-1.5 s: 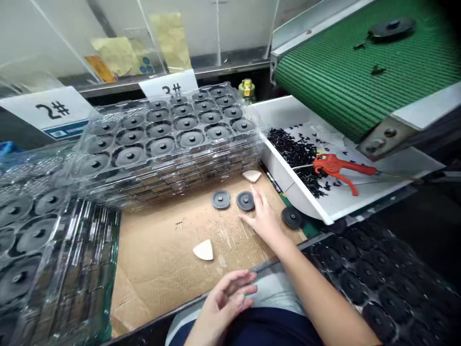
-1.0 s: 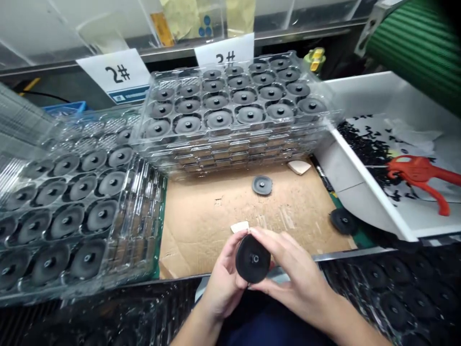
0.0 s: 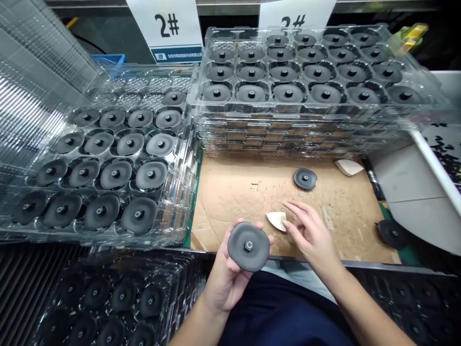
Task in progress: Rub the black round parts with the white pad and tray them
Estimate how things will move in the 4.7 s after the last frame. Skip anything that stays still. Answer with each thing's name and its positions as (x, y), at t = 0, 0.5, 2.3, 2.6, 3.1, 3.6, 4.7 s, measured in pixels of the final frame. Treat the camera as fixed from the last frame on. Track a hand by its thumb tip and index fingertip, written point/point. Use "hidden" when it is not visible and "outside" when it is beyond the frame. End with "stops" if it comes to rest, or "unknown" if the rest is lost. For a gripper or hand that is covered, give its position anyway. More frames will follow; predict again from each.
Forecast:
black round part: (249, 246) (258, 244) (295, 249) (305, 262) (293, 252) hidden (337, 280)
white triangular pad: (277, 221) (261, 223) (284, 284) (289, 233) (297, 223) (271, 248) (339, 243)
left hand: (238, 264)/(243, 224) (253, 248)/(251, 222) (305, 276)/(290, 237) (300, 275)/(291, 226) (282, 262)/(283, 226) unknown
right hand: (285, 223)/(280, 209) (276, 234)/(263, 221) (341, 279)/(307, 273) (301, 230)/(288, 220) (302, 222)/(293, 215) (316, 266)/(287, 251) (372, 257)/(353, 241)

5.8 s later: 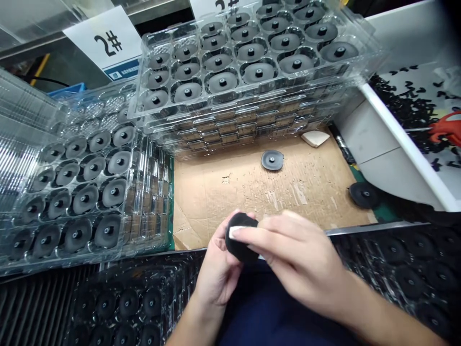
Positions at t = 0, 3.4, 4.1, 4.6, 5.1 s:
black round part: (242, 239) (224, 246) (226, 242) (243, 250) (234, 255)
white triangular pad: (240, 234) (252, 199) (235, 270) (246, 226) (222, 215)
left hand: (242, 247)/(238, 213) (212, 256)/(225, 215) (231, 256)/(226, 218) (239, 257)/(241, 218) (219, 269)/(244, 230)
right hand: (272, 246)/(244, 241) (258, 207)/(237, 208) (228, 271)/(207, 270) (267, 240)/(244, 235) (232, 222)/(207, 223)

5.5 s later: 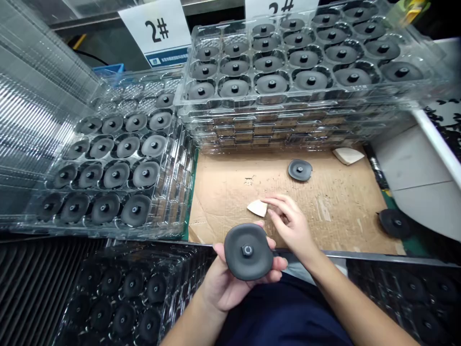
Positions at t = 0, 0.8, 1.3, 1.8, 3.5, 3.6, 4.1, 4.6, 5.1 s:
black round part: (248, 251) (270, 259) outside outside hidden hidden hidden hidden hidden
black round part: hidden hidden hidden hidden hidden outside (324, 189) (330, 205) (275, 240)
left hand: (220, 244)/(258, 228) (265, 273)/(268, 253) outside outside (241, 204)/(248, 201) (253, 203)/(260, 203) (310, 210)/(300, 200) (281, 229)/(277, 209) (255, 251)/(259, 213)
right hand: (270, 211)/(259, 203) (286, 268)/(280, 267) (255, 252)/(255, 248) (254, 257)/(255, 247) unknown

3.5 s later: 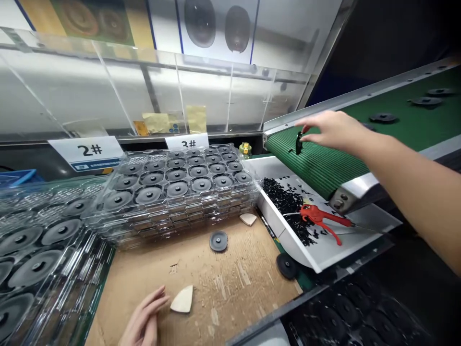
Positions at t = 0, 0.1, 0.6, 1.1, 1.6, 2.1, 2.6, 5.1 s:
white triangular pad: (183, 300) (183, 300) (183, 300) (183, 300) (183, 300) (183, 300) (183, 300) (171, 290)
black round part: (299, 143) (290, 169) (237, 257) (221, 279) outside outside outside outside
left hand: (162, 307)/(173, 299) (173, 301)/(183, 297) (224, 286)/(224, 275) (184, 327)/(191, 300) outside/(163, 316) outside/(158, 317) outside/(151, 322) outside/(163, 319)
right hand: (300, 140)/(296, 127) (293, 155)/(284, 150) (253, 282)/(252, 249) (218, 300)/(227, 252) outside/(167, 298) outside/(154, 301) outside (167, 305)/(155, 304)

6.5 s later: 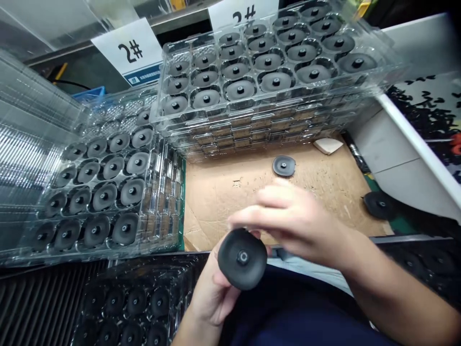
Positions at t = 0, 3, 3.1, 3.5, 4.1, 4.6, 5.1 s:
white triangular pad: (239, 221) (251, 212) (265, 208) (268, 220) (250, 240) (295, 231) (227, 236)
black round part: hidden (247, 257) (241, 256) (241, 257) (242, 251) (242, 248) hidden
right hand: (250, 229)/(230, 233) (261, 219)/(243, 218) (266, 212)/(253, 208) (269, 224)/(255, 217) (267, 256)/(243, 240) (294, 231)/(281, 214) (247, 258)/(225, 242)

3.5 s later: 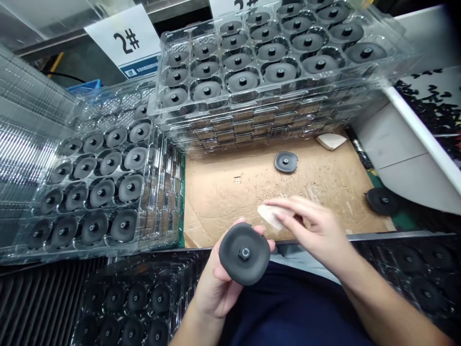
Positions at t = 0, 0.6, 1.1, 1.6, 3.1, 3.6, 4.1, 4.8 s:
white triangular pad: (270, 216) (254, 237) (300, 228) (232, 234) (311, 223) (233, 299) (269, 208) (242, 262)
black round part: (244, 254) (245, 248) (244, 245) hidden (270, 264) (254, 255) (240, 246) (233, 243)
left hand: (225, 268)/(245, 224) (236, 271)/(241, 222) (249, 263)/(236, 217) (247, 254)/(246, 218) (247, 281)/(268, 231) unknown
right hand: (271, 220)/(257, 214) (271, 253)/(246, 237) (299, 227)/(285, 210) (251, 256)/(228, 239) (306, 224)/(293, 210) (261, 308)/(228, 318) (269, 209)/(256, 208) (237, 262)/(220, 261)

